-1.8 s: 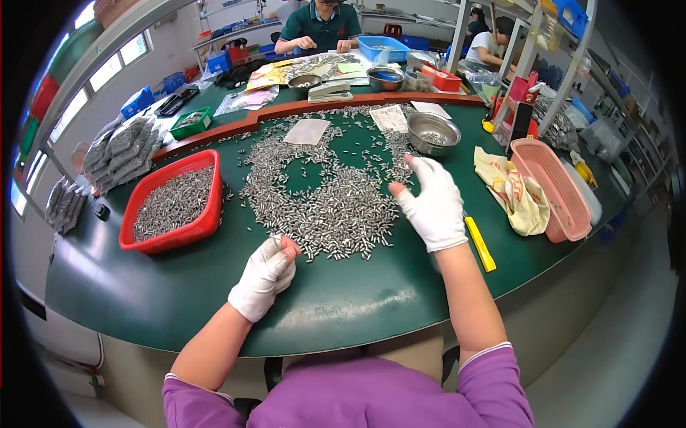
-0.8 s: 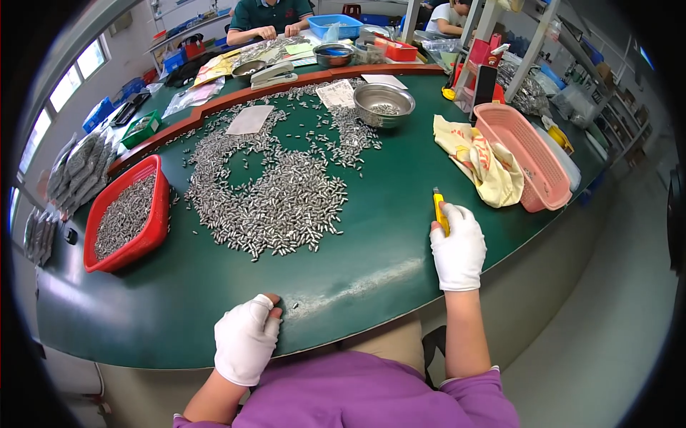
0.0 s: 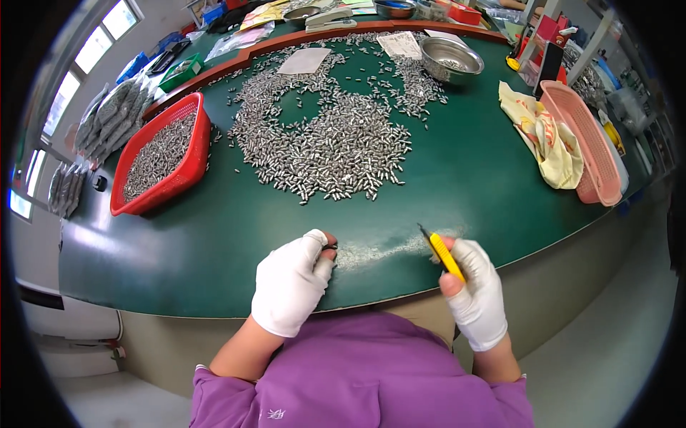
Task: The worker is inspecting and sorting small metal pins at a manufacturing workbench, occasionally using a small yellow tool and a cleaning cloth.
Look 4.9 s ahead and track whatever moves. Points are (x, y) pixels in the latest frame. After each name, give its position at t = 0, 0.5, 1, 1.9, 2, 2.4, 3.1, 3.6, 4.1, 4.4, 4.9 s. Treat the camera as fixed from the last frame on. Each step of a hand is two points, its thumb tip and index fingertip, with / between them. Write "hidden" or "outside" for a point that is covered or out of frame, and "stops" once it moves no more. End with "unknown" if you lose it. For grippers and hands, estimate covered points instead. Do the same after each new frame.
yellow utility knife: (445, 256) (393, 287) (375, 287) (376, 283) (376, 283) (419, 245) (472, 184) stops
small metal pin: (331, 246) (345, 265) (347, 263) (350, 264) (350, 264) (352, 261) (321, 238) (340, 234) hidden hidden hidden
left hand: (327, 254)/(328, 245) (332, 269)/(337, 260) (339, 269)/(336, 264) (344, 270)/(338, 270) (344, 270)/(338, 271) (343, 267)/(342, 259) (321, 225)/(323, 239) (335, 230)/(342, 224) (341, 235)/(346, 234) (335, 227)/(342, 231) (330, 221)/(331, 228)
right hand: (443, 274)/(443, 239) (404, 314)/(396, 266) (391, 316)/(377, 271) (392, 317)/(375, 272) (390, 319)/(375, 270) (429, 278)/(418, 228) (386, 202)/(384, 197) (345, 242)/(348, 233) (344, 240)/(346, 229) (345, 242)/(344, 227) (346, 240)/(352, 231)

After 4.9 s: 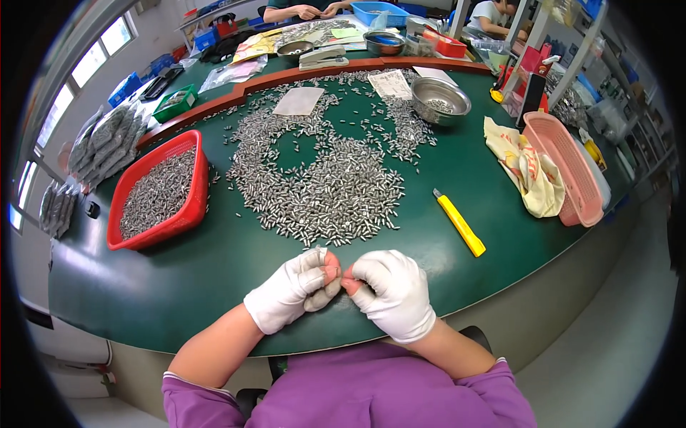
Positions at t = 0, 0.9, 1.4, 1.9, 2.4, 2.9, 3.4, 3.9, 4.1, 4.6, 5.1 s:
yellow utility knife: (460, 223) (397, 326) (367, 326) (367, 323) (407, 248) (408, 248) (344, 297) (342, 300) (342, 301) (457, 217) (459, 221)
small metal pin: (341, 276) (332, 304) (333, 306) (335, 306) hidden hidden hidden hidden hidden hidden hidden
small metal pin: hidden hidden hidden hidden hidden (301, 254) (311, 283) (312, 284) (313, 285) (304, 274) hidden
handful of small metal pins: hidden hidden hidden hidden (281, 283) hidden hidden hidden hidden (296, 289) (305, 269)
left hand: (332, 267)/(333, 273) (327, 312)/(324, 303) (326, 314)/(323, 309) (328, 315)/(323, 311) (276, 268)/(285, 266) (300, 263)/(296, 258) (304, 291)/(298, 289) (307, 293)/(298, 293) (308, 293)/(298, 293) (300, 268)/(304, 278) (302, 246)/(318, 246)
right hand: (347, 282)/(353, 275) (406, 345)/(405, 305) (388, 353)/(367, 318) (390, 348)/(367, 312) (422, 275)/(416, 236) (418, 275)/(411, 239) (368, 321)/(348, 290) (365, 324)/(346, 293) (365, 327)/(344, 297) (463, 236)/(457, 208) (322, 252)/(320, 242)

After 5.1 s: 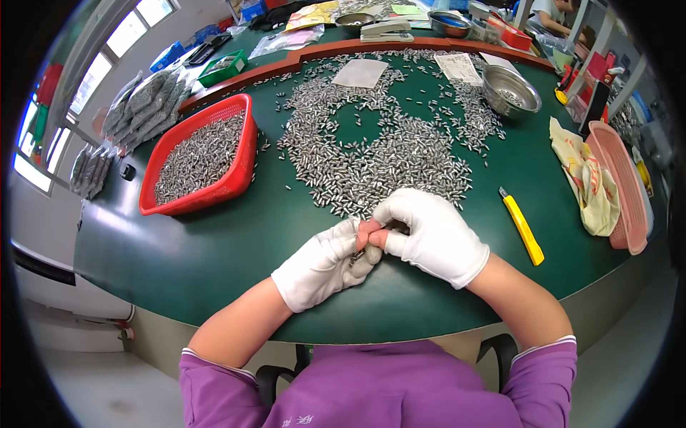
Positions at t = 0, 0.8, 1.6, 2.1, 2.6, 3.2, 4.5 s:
handful of small metal pins: (357, 256) (345, 229) hidden hidden hidden hidden hidden
left hand: (357, 230)/(374, 232) (352, 242)/(363, 206) (301, 194)/(334, 184) (350, 230)/(349, 190) (351, 229)/(357, 191) (360, 239)/(372, 240) (356, 234)/(368, 242)
right hand: (378, 239)/(377, 228) (391, 246)/(390, 237) (368, 261)/(368, 256) (381, 240)/(382, 226) (381, 238)/(382, 227) (396, 224)/(394, 215) (391, 238)/(391, 224)

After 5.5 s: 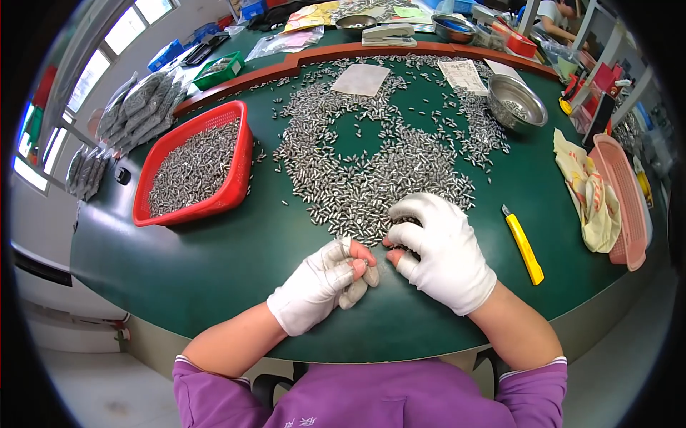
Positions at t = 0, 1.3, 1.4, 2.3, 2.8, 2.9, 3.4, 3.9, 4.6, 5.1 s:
right hand: (394, 253)/(396, 242) (376, 269)/(376, 254) (382, 264)/(382, 249) (384, 269)/(389, 248) (384, 269)/(389, 249) (391, 262)/(394, 244) (393, 257)/(392, 247) (382, 268)/(380, 253) (393, 253)/(392, 243) (372, 275)/(377, 257)

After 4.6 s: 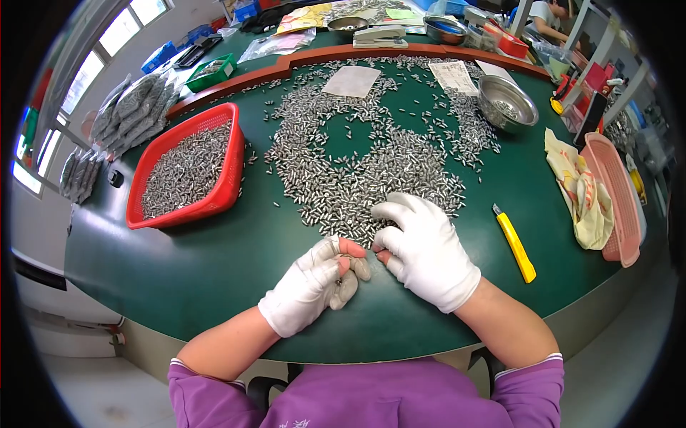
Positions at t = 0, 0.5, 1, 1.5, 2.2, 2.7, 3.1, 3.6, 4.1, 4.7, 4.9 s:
handful of small metal pins: (339, 280) (339, 282) (339, 283) hidden hidden hidden (342, 286) (344, 277) (345, 268) stops
left hand: (346, 254)/(360, 257) (359, 266)/(360, 264) (346, 258)/(362, 260) (351, 263)/(362, 259) (351, 264)/(362, 261) (357, 266)/(366, 268) (351, 260)/(365, 269) (356, 269)/(367, 263) (335, 241)/(370, 251) (358, 268)/(369, 256) (361, 270)/(366, 268)
right hand: (384, 253)/(382, 244) (363, 275)/(367, 258) (395, 243)/(395, 235) (389, 249)/(392, 241) (390, 254)/(392, 243) (373, 273)/(368, 255) (386, 254)/(387, 244) (368, 276)/(369, 258) (375, 266)/(374, 252) (369, 274)/(370, 258) (367, 275)/(371, 259)

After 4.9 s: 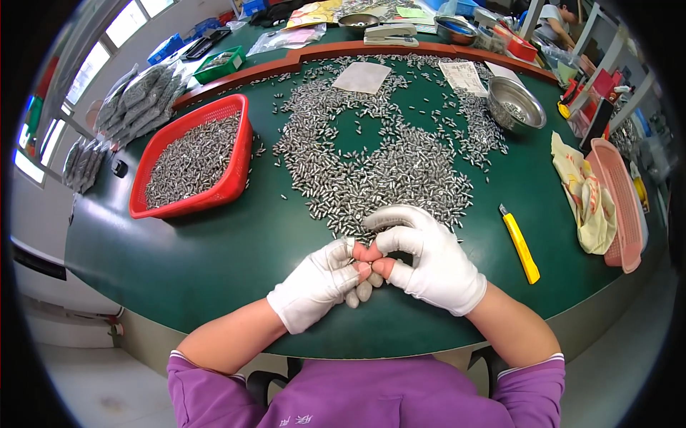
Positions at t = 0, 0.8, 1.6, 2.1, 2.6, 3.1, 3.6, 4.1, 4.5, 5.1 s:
handful of small metal pins: (355, 260) (346, 254) (345, 263) (344, 269) (343, 267) (346, 272) (349, 278) hidden hidden hidden
left hand: (368, 265)/(372, 263) (352, 253)/(361, 244) (361, 257)/(367, 259) (349, 250)/(363, 244) (350, 252)/(364, 245) (361, 256)/(373, 257) (359, 250)/(377, 249) (373, 252)/(379, 253) (383, 262)/(382, 263) (356, 246)/(365, 247)
right hand: (374, 270)/(378, 253) (387, 251)/(387, 238) (382, 252)/(383, 241) (384, 247)/(383, 237) (382, 249)/(384, 237) (392, 238)/(389, 228) (388, 247)/(386, 232) (389, 252)/(392, 240) (381, 266)/(387, 252) (388, 250)/(388, 240)

